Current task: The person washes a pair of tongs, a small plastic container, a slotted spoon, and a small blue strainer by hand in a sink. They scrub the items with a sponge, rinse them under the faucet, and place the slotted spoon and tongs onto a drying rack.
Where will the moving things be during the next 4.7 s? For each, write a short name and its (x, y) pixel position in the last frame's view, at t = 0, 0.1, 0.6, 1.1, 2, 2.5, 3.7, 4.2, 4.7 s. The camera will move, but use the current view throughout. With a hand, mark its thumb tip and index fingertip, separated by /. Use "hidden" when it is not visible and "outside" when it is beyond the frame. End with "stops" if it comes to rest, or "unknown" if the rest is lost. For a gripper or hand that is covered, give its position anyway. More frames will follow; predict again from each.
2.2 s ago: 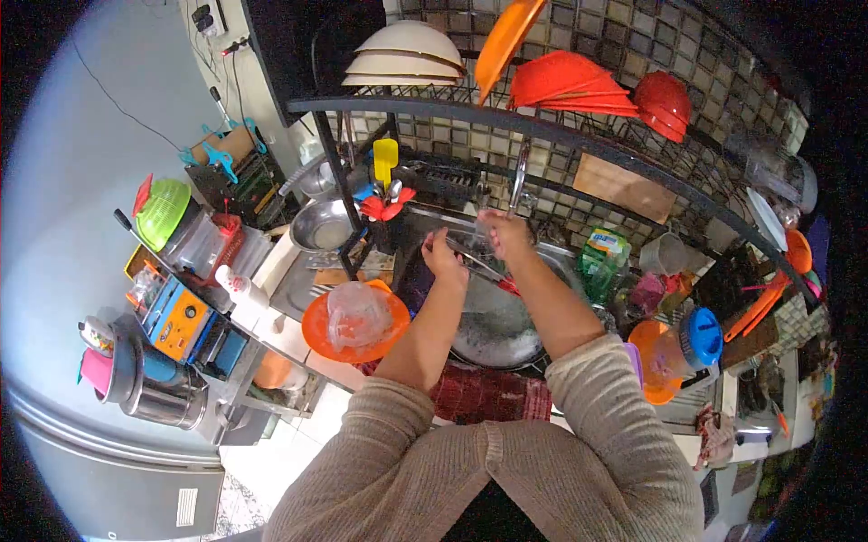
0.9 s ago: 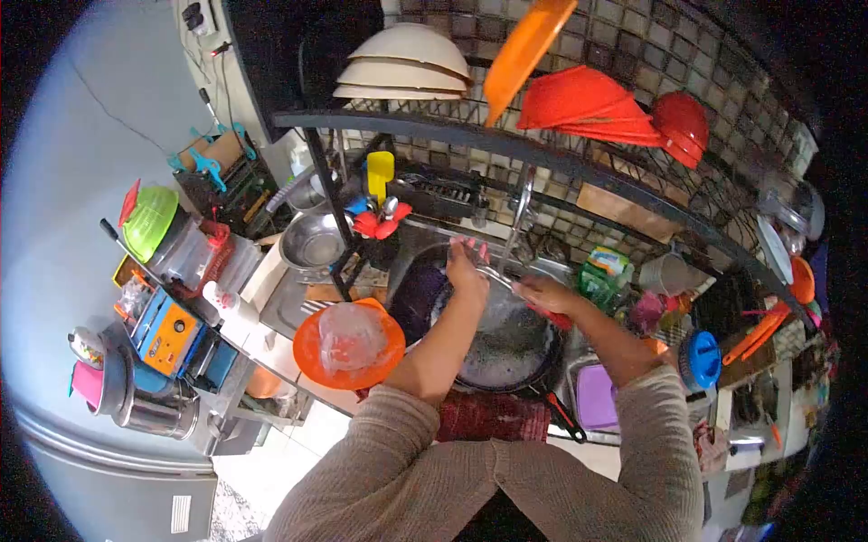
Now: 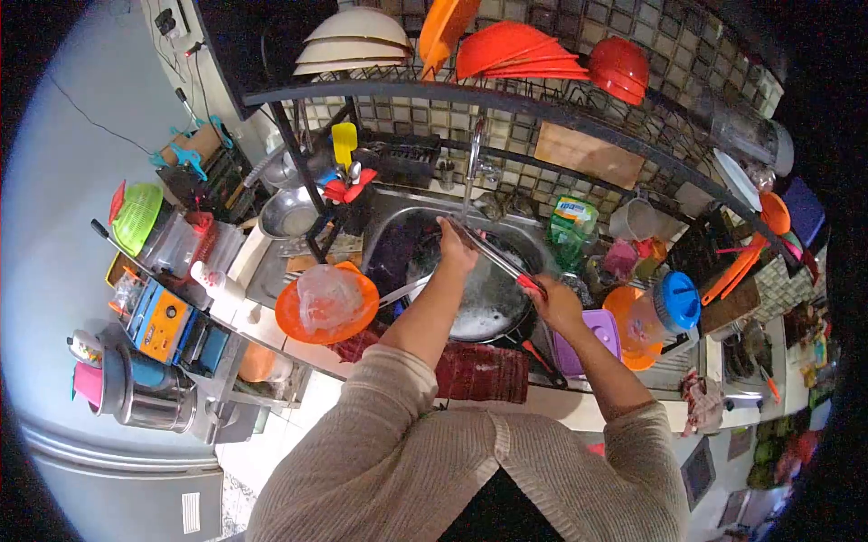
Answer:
metal tongs with red handle: (496, 256) (496, 254) (500, 257) (493, 256) (496, 259) (492, 273) (496, 263) (474, 257) (446, 244)
left hand: (437, 219)/(463, 222) (449, 216)/(459, 221) (460, 222)/(468, 224) (475, 226)/(478, 224) (464, 222)/(483, 223) (444, 204)/(466, 212) (458, 201)/(466, 202) (434, 207)/(447, 215) (398, 226)/(406, 224)
right hand: (529, 289)/(537, 280) (528, 289)/(538, 279) (531, 294)/(538, 284) (518, 283)/(517, 293) (526, 288)/(522, 302) (517, 295)/(507, 310) (521, 282)/(512, 304) (487, 240)/(486, 233) (440, 230)/(458, 235)

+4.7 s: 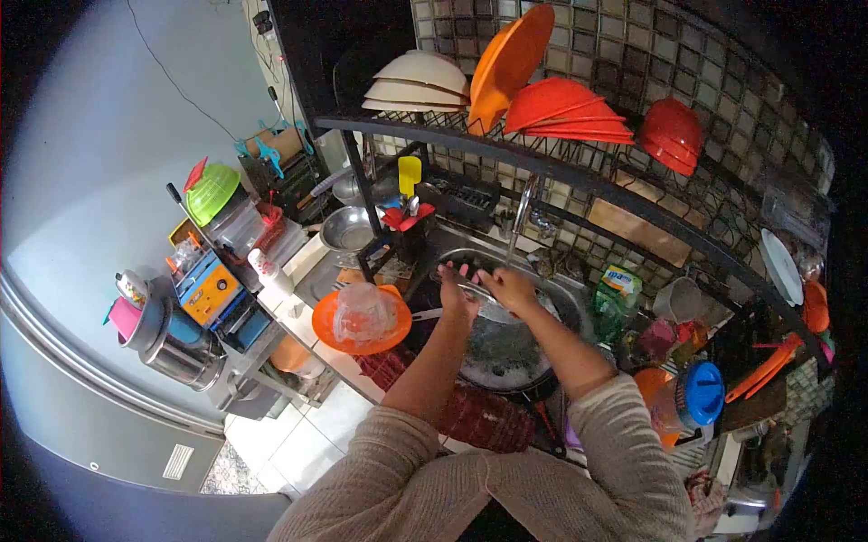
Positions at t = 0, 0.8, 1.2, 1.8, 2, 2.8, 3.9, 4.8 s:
metal tongs with red handle: (484, 290) (533, 307) (525, 293) (535, 299) (528, 290) (465, 245) (531, 313) (520, 315)
left hand: (442, 264)/(452, 263) (481, 266)/(498, 265) (467, 277)/(479, 272) (492, 278)/(493, 287) (486, 272)/(499, 271) (466, 258)/(482, 255) (496, 251)/(503, 252) (499, 262)/(501, 259)
right hand: (479, 276)/(498, 284) (559, 337)/(566, 328) (548, 326)/(555, 318) (565, 332)/(570, 325) (556, 322)/(560, 318) (488, 263)/(490, 277) (550, 317)/(545, 348) (532, 331)/(530, 349)

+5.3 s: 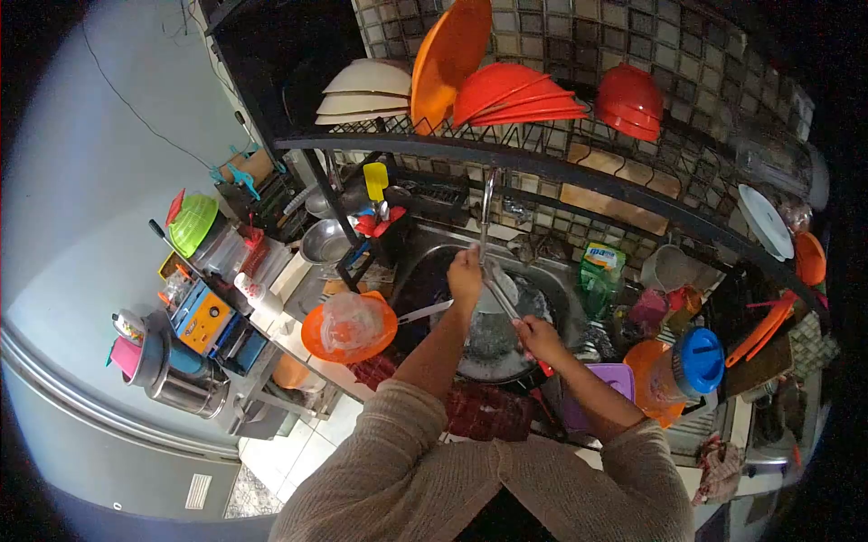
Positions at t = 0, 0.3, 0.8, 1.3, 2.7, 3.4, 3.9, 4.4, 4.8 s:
metal tongs with red handle: (510, 310) (497, 281) (460, 248) (457, 248) (491, 267) (511, 284) (512, 277) (515, 265) (493, 266)
left hand: (474, 249)/(479, 259) (440, 268)/(459, 267) (440, 306)/(446, 316) (426, 309)/(434, 324) (392, 296)/(410, 309) (404, 299)/(424, 314) (411, 299)/(430, 314) (398, 298)/(416, 309) (405, 299)/(423, 311)
right hand: (516, 323)/(520, 332) (507, 287)/(501, 301) (462, 261)/(469, 250) (456, 261)/(462, 260) (478, 281)/(484, 271) (508, 297)/(509, 288) (508, 294)/(510, 281) (508, 261)/(513, 259) (496, 259)/(513, 259)

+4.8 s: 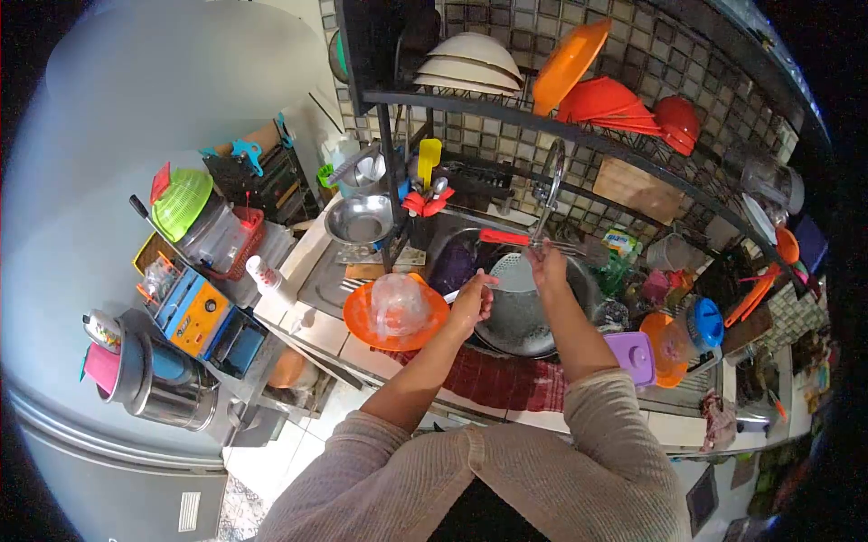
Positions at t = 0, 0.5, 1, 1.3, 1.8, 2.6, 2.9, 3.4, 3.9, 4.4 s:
metal tongs with red handle: (536, 243) (591, 245) (635, 283) (787, 243) (700, 154) (682, 149) stops
small clear plastic container: (399, 305) (399, 305) (399, 305) (399, 305) (399, 305) (399, 305) (399, 305) (395, 300) (508, 254) (528, 252)
left hand: (481, 271)/(497, 283) (509, 247)/(513, 248) (529, 249)/(535, 250) (511, 271)/(517, 269) (504, 281)/(509, 280) (492, 333)/(493, 330) (466, 346)/(454, 359) (426, 384)/(419, 387) (457, 369)/(452, 371) (508, 284)/(510, 285)
right hand: (546, 236)/(554, 237) (608, 239)/(611, 241) (632, 306)/(640, 287) (766, 268)/(767, 232) (706, 166)/(684, 131) (572, 270)/(564, 258) (503, 283)/(498, 280) (408, 316)/(398, 267) (530, 256)/(513, 257) (569, 250)/(538, 252)

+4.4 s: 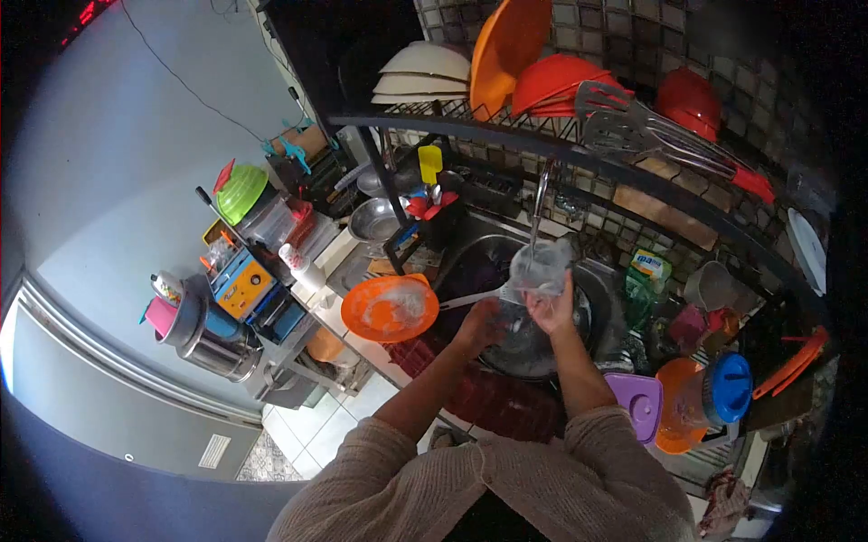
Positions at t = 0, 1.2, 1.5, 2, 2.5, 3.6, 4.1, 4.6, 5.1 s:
small clear plastic container: (540, 270) (525, 275) (534, 239) (526, 261) (524, 286) (523, 258) (540, 254) (548, 262) (532, 276)
left hand: (489, 301)/(498, 303) (492, 312)/(495, 313) (490, 336)/(487, 337) (484, 332)/(479, 335) (536, 425)/(542, 417) (484, 306)/(492, 303) (507, 243)/(530, 251) (527, 243)/(537, 244) (505, 241)/(513, 243)
right hand: (575, 273)/(543, 272) (519, 279)/(537, 252) (522, 270)/(523, 233) (536, 257)/(531, 266) (525, 281)/(525, 285) (520, 268)/(511, 262) (531, 264)/(540, 252) (540, 284)/(533, 255) (519, 261)/(545, 256)

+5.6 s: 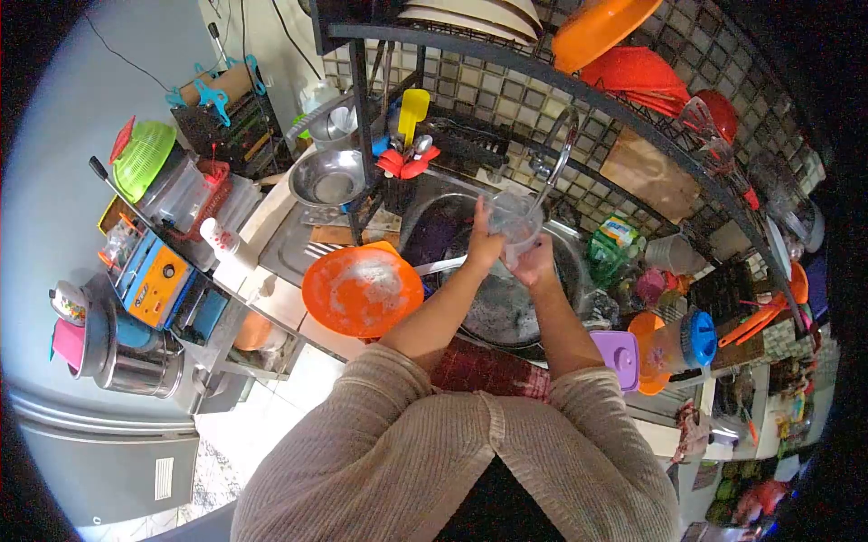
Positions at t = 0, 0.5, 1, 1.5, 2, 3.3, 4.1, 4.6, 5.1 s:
small clear plastic container: (513, 222) (520, 218) (510, 212) (517, 219) (505, 206) (520, 215) (544, 211) (522, 216) (501, 207)
left hand: (506, 235)/(484, 200) (489, 200)/(494, 211) (481, 215)/(502, 219) (466, 218)/(475, 215) (445, 217)/(451, 213) (497, 206)/(494, 214) (523, 226)/(516, 219) (519, 243)/(514, 234) (497, 240)/(495, 223)
right hand: (542, 227)/(515, 222) (549, 208)/(520, 202) (526, 202)/(532, 193) (532, 210)/(534, 201) (532, 203)/(499, 203) (532, 219)/(517, 228) (544, 224)/(559, 191) (523, 234)/(536, 198) (521, 201)/(524, 189)

